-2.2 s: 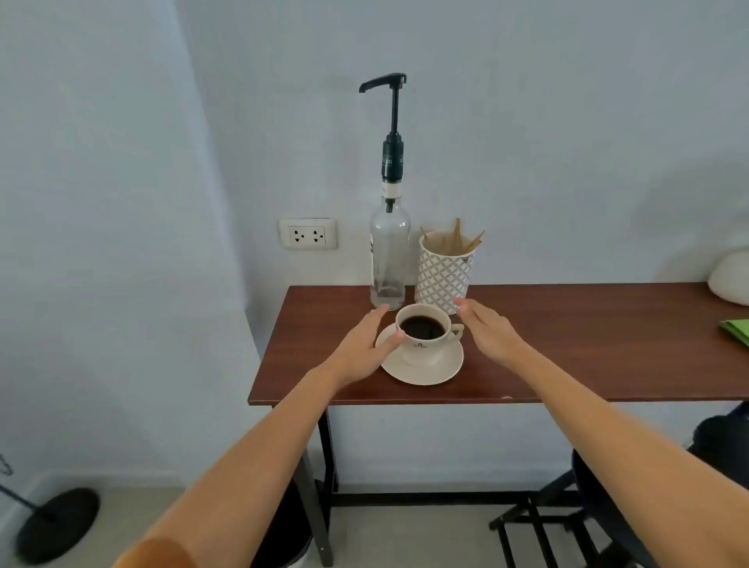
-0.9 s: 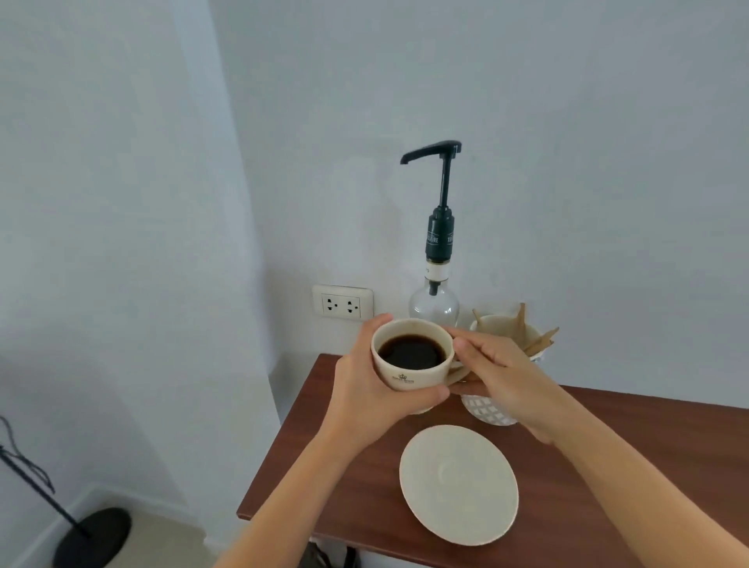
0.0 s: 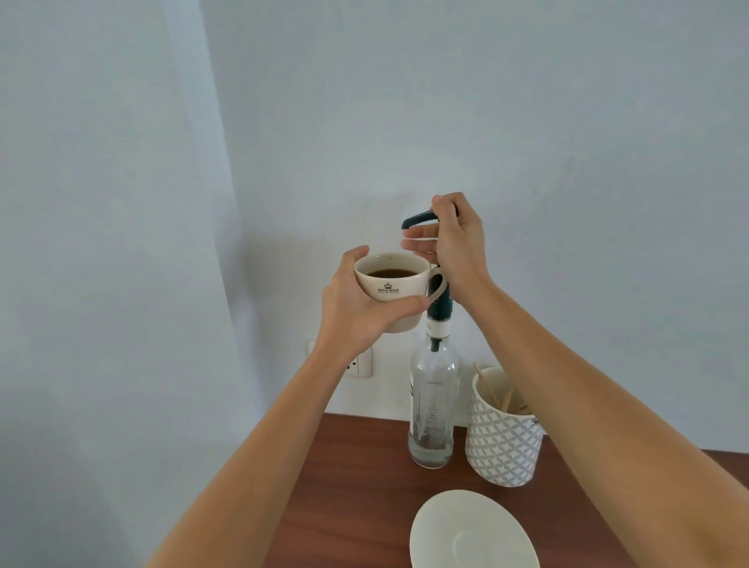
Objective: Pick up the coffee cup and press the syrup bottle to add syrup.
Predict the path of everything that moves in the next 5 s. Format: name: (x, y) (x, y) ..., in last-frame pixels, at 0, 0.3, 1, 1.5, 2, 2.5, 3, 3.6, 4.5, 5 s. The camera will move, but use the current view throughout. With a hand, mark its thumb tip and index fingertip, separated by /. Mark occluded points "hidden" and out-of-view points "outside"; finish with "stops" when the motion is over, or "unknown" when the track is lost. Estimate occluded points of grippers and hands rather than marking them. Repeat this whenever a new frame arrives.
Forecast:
right hand: (437, 200)/(430, 218) (432, 205)/(429, 217) (430, 209)/(426, 221) (432, 211)/(426, 222) (432, 214)/(426, 223) (433, 215)/(427, 224) (434, 217)/(427, 226) (433, 218)/(427, 228) (435, 220)/(429, 229) (435, 209)/(430, 221)

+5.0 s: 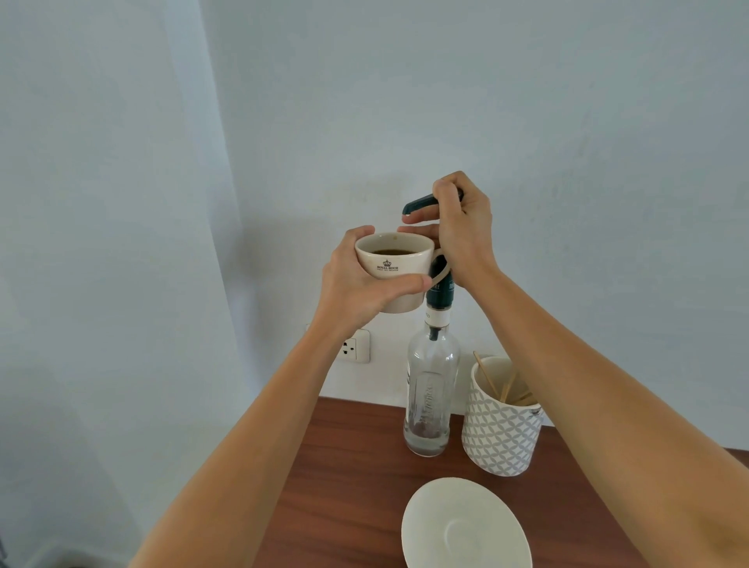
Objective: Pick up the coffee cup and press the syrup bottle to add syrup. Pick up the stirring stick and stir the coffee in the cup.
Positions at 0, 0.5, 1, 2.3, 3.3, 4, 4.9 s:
white coffee cup: (396, 268) (394, 270) (395, 271) (393, 275) (449, 450) (471, 520) (469, 522)
left hand: (430, 279)/(375, 228) (427, 281)/(375, 229) (432, 283)/(377, 231) (426, 285)/(372, 235) (485, 500)/(437, 410) outside/(470, 471) outside/(465, 478)
right hand: (438, 191)/(433, 203) (439, 196)/(432, 206) (439, 198)/(431, 208) (438, 177)/(432, 198) (500, 430)/(471, 422) (519, 504)/(490, 487) (549, 373)/(552, 379)

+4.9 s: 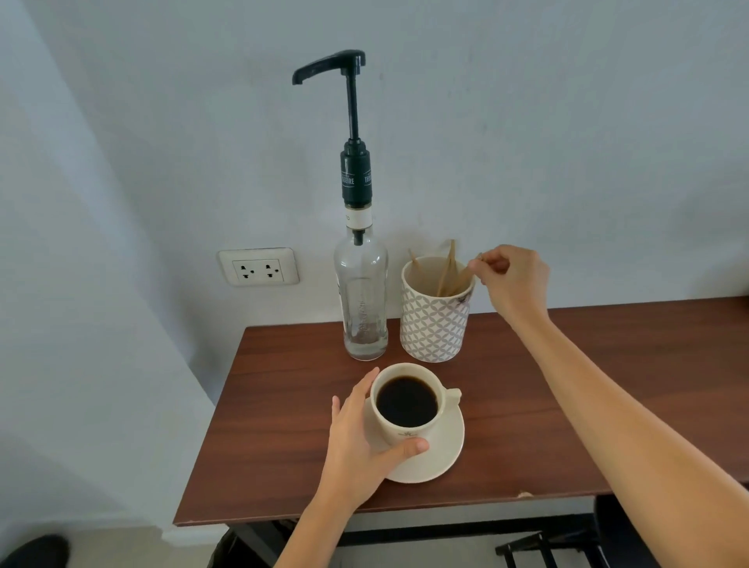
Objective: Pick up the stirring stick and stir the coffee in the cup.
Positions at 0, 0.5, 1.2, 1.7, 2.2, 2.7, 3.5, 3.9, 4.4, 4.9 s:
wooden stirring stick: (459, 282) (501, 237) (410, 354) (422, 340) (434, 348) (432, 355) (422, 353) (422, 370) (418, 367) (418, 364)
right hand: (473, 262)/(476, 267) (584, 168)/(565, 166) (399, 350)/(402, 368) (409, 332)/(418, 352) (421, 340)/(429, 363) (420, 349)/(427, 369) (411, 351)/(410, 368) (411, 365)/(409, 379) stops

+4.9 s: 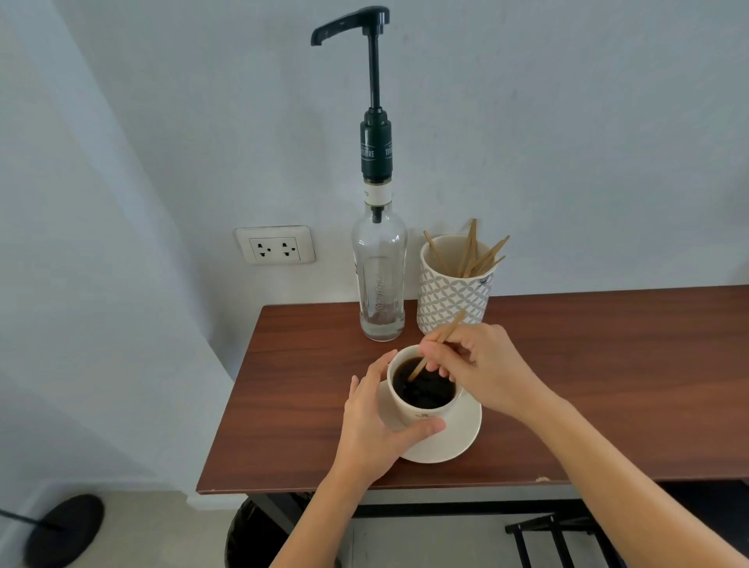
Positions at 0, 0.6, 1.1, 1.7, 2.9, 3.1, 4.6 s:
wooden stirring stick: (437, 345) (461, 333) (464, 337) (458, 354) (462, 334) (442, 358) (453, 345)
right hand: (426, 343)/(423, 357) (448, 329)/(450, 347) (450, 331)/(450, 349) (444, 347)/(444, 367) (450, 327)/(450, 345) (431, 351)/(429, 371) (441, 336)/(438, 355)

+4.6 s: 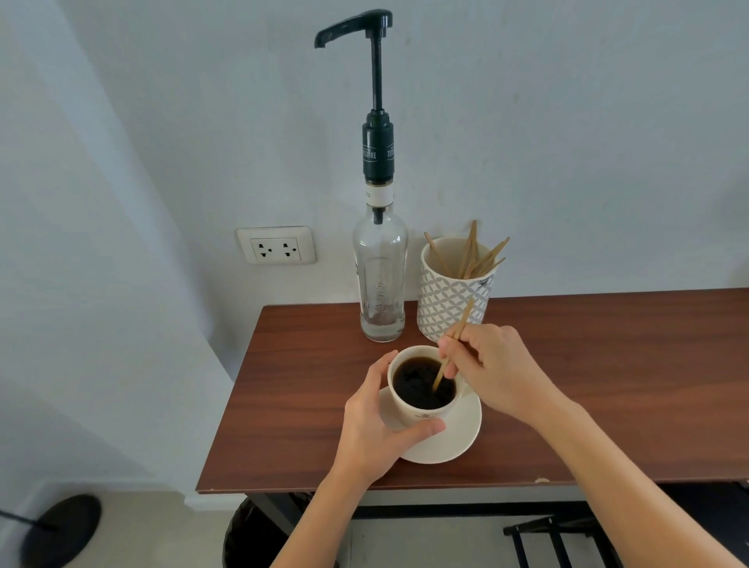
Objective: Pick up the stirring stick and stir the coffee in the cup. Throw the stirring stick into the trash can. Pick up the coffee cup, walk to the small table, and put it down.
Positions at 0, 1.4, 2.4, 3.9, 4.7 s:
white coffee cup: (425, 385) (425, 385) (425, 385) (425, 385) (418, 430)
white saucer: (431, 418) (431, 418) hidden (422, 416) (411, 457)
wooden stirring stick: (453, 345) (516, 300) (180, 480) hidden hidden
left hand: (444, 424)/(405, 353) (437, 423)/(388, 345) (133, 366)/(119, 334) (396, 421)/(378, 378) (374, 467)/(375, 403)
right hand: (441, 337)/(439, 356) (522, 282)/(510, 296) (176, 475)/(183, 470) (461, 423)/(475, 391) (448, 471)/(479, 424)

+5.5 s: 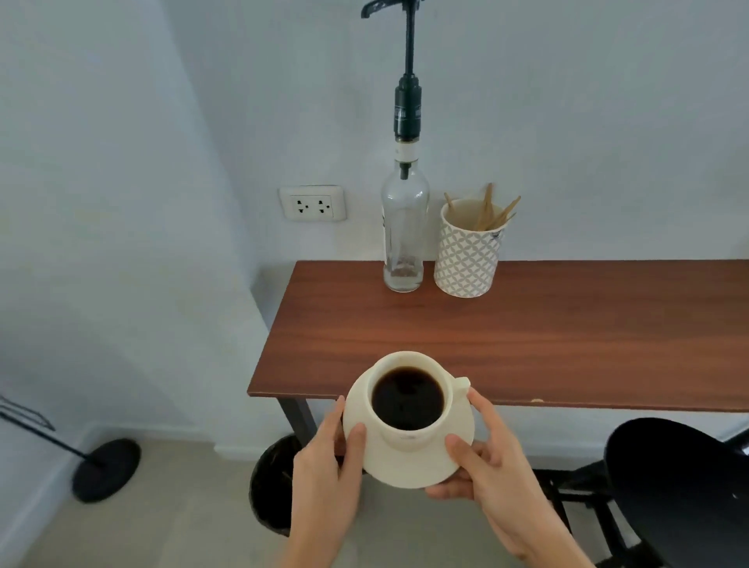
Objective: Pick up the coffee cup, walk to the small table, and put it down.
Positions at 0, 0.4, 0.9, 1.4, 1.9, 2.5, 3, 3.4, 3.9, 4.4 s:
white coffee cup: (408, 401) (305, 481) outside hidden hidden hidden hidden hidden hidden hidden
white saucer: (408, 426) (315, 515) outside hidden hidden hidden hidden hidden hidden hidden
left hand: (364, 418)/(354, 391) (247, 538)/(253, 502) unknown
right hand: (444, 441)/(463, 385) (358, 511)/(353, 443) outside unknown

